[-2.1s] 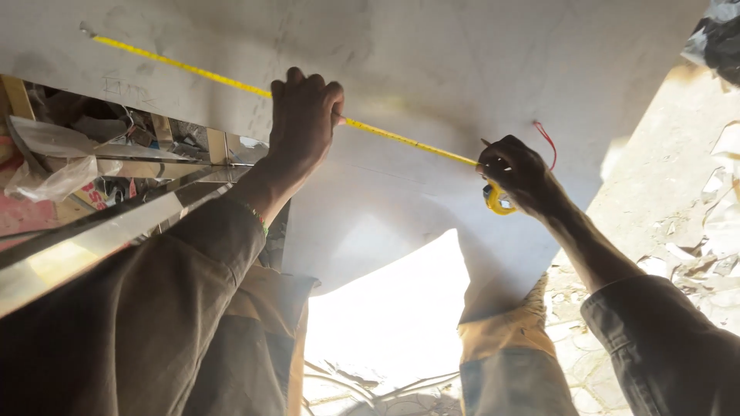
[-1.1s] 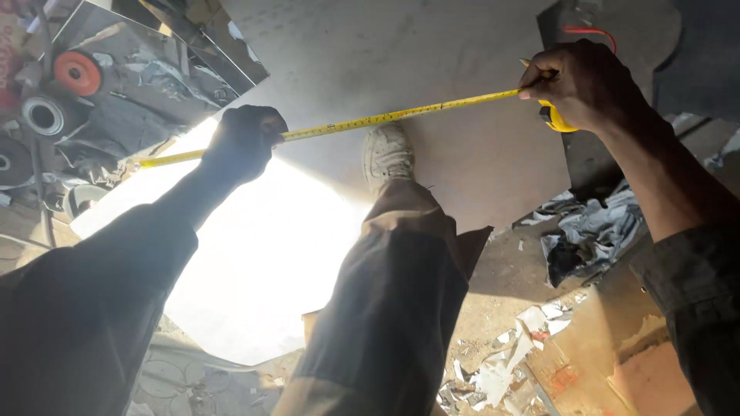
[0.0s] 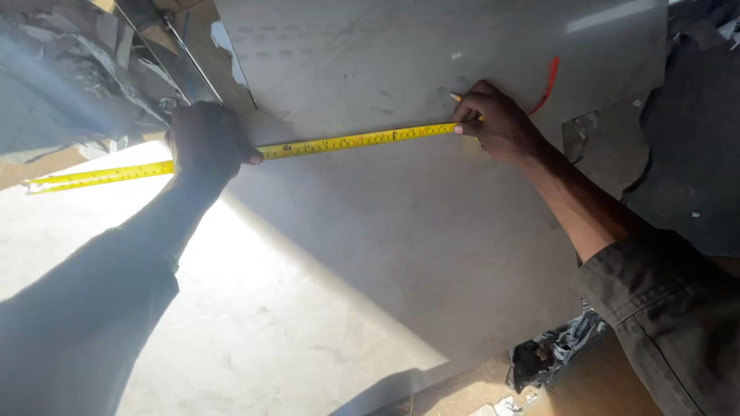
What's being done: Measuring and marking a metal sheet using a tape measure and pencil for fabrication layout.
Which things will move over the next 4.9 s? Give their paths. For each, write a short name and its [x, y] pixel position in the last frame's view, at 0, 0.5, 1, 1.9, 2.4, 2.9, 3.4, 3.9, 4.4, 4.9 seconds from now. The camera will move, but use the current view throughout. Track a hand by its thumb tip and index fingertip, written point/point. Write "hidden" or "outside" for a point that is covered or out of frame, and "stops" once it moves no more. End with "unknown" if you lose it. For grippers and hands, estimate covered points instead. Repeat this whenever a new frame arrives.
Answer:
yellow tape measure: [324, 144] [300, 153] [297, 152] [316, 118] [342, 106] [358, 106] [383, 102] [402, 116] stops
yellow pencil: [460, 99] [450, 113] [455, 115] [552, 53] [584, 41] [569, 46] [561, 49] [460, 84] [446, 91] [443, 91]
left hand: [259, 160]/[230, 142] [271, 165]/[234, 155] [258, 169]/[245, 158] [258, 147]/[251, 147] [238, 144]/[248, 147] [238, 141]/[262, 139] [204, 144]/[239, 142] [262, 141]/[273, 127] [240, 139]/[248, 126] [252, 141]/[256, 124]
right hand: [457, 126]/[459, 128] [449, 138]/[448, 136] [450, 137]/[448, 138] [520, 90]/[533, 65] [555, 88]/[563, 52] [548, 81]/[557, 47] [547, 73]/[544, 53] [460, 100]/[446, 94] [442, 107]/[431, 97] [439, 114]/[428, 93]

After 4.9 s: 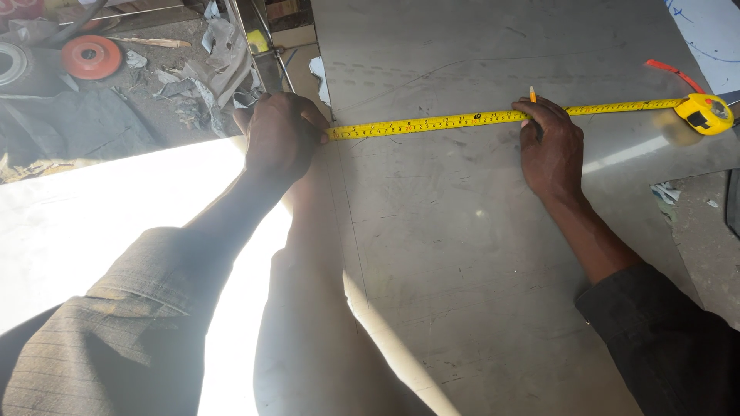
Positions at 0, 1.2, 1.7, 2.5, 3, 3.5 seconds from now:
yellow tape measure: [486, 118] [485, 119] [483, 120] [483, 117] [499, 116] [506, 111]
yellow pencil: [533, 97] [367, 127] [366, 130] [363, 131] [414, 134] hidden
right hand: [528, 124]/[515, 103] [362, 135]/[351, 133] [358, 134]/[352, 136] [354, 134]/[350, 138] [409, 138]/[405, 146] [414, 140]/[416, 149]

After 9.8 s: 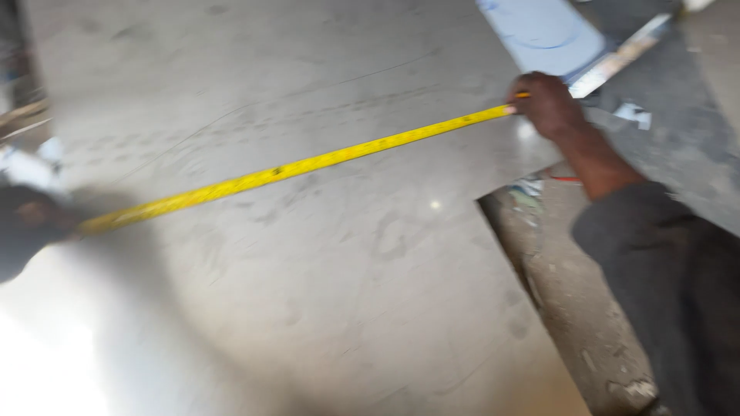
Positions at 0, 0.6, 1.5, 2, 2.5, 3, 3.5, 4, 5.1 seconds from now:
yellow tape measure: [301, 166] [328, 167] [324, 168] [315, 171] [314, 168] [309, 166] [305, 167] [305, 166] [320, 166]
yellow pencil: [523, 95] [538, 103] [535, 103] [531, 105] [527, 104] [529, 102] [528, 103] [527, 102] [533, 104]
left hand: [74, 191]/[96, 186] [77, 246]/[82, 240] [68, 250]/[81, 244] [77, 243]/[77, 240] [85, 238]/[78, 230] [86, 233]/[72, 222] [83, 234]/[73, 225] [83, 233]/[77, 225] [73, 233]/[84, 235]

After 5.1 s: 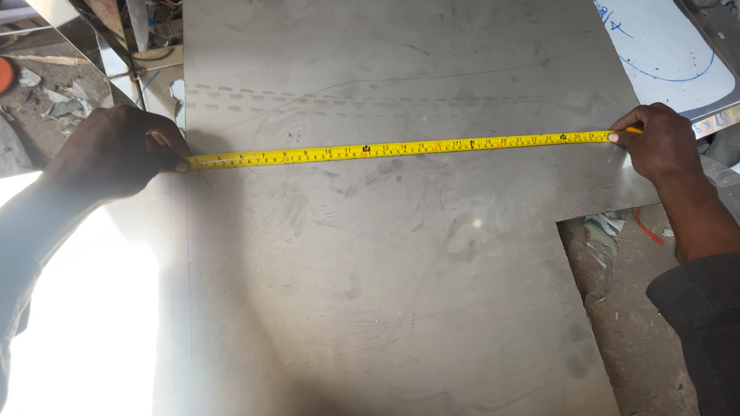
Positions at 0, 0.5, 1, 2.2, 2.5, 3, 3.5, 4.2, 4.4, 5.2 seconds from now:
yellow tape measure: [399, 148] [425, 146] [421, 140] [477, 137] [475, 137] [469, 138] [470, 138] [469, 137] [470, 137] [476, 138]
yellow pencil: [632, 131] [624, 129] [619, 127] [654, 131] [641, 133] [637, 131] [642, 130] [650, 123] [651, 138] [651, 138]
left hand: [179, 159]/[186, 163] [295, 138]/[300, 137] [572, 126]/[577, 117] [585, 127]/[592, 132] [581, 125]/[590, 134] [584, 124]/[589, 133] [581, 124]/[591, 132] [578, 126]/[589, 133] [579, 125]/[590, 133] [570, 130]/[595, 132]
right hand: [613, 133]/[614, 135] [604, 134]/[610, 133] [607, 132]/[610, 130] [646, 131]/[625, 131] [628, 129]/[617, 134] [629, 125]/[617, 139] [631, 124]/[618, 137] [633, 121]/[632, 132] [641, 132]/[627, 141] [648, 129]/[629, 140]

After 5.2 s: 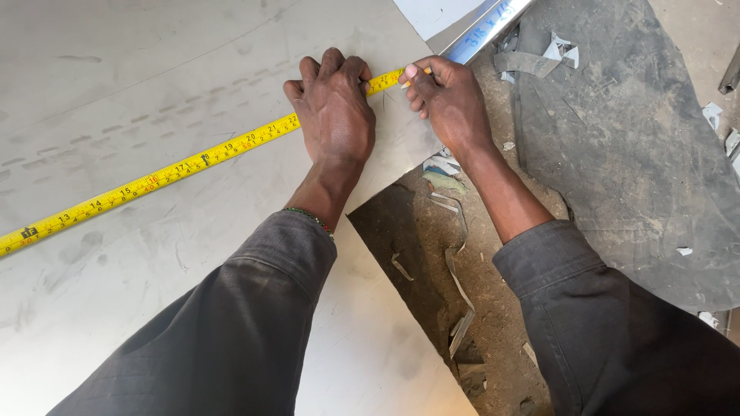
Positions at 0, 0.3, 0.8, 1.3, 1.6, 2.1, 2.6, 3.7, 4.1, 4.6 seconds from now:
yellow tape measure: [231, 148] [230, 148] [230, 148] [229, 148] [229, 150] [228, 150] [256, 138] [227, 223] [247, 266] [116, 335]
yellow pencil: [419, 75] [414, 69] [408, 71] [409, 65] [413, 53] [436, 64] [483, 103] [511, 125] [414, 238] [280, 292]
left hand: [341, 93]/[368, 86] [341, 92]/[366, 85] [341, 93]/[367, 89] [343, 91]/[366, 85] [343, 93]/[366, 82] [346, 92]/[366, 83] [352, 89]/[370, 81] [193, 233]/[205, 219] [218, 280]/[236, 268] outside/[58, 360]
right hand: [410, 66]/[401, 85] [399, 64]/[396, 76] [396, 77]/[395, 82] [393, 59]/[394, 80] [397, 57]/[405, 72] [444, 40]/[429, 57] [441, 106]/[447, 117] [462, 130]/[490, 137] [340, 224]/[386, 229] [226, 292]/[279, 296]

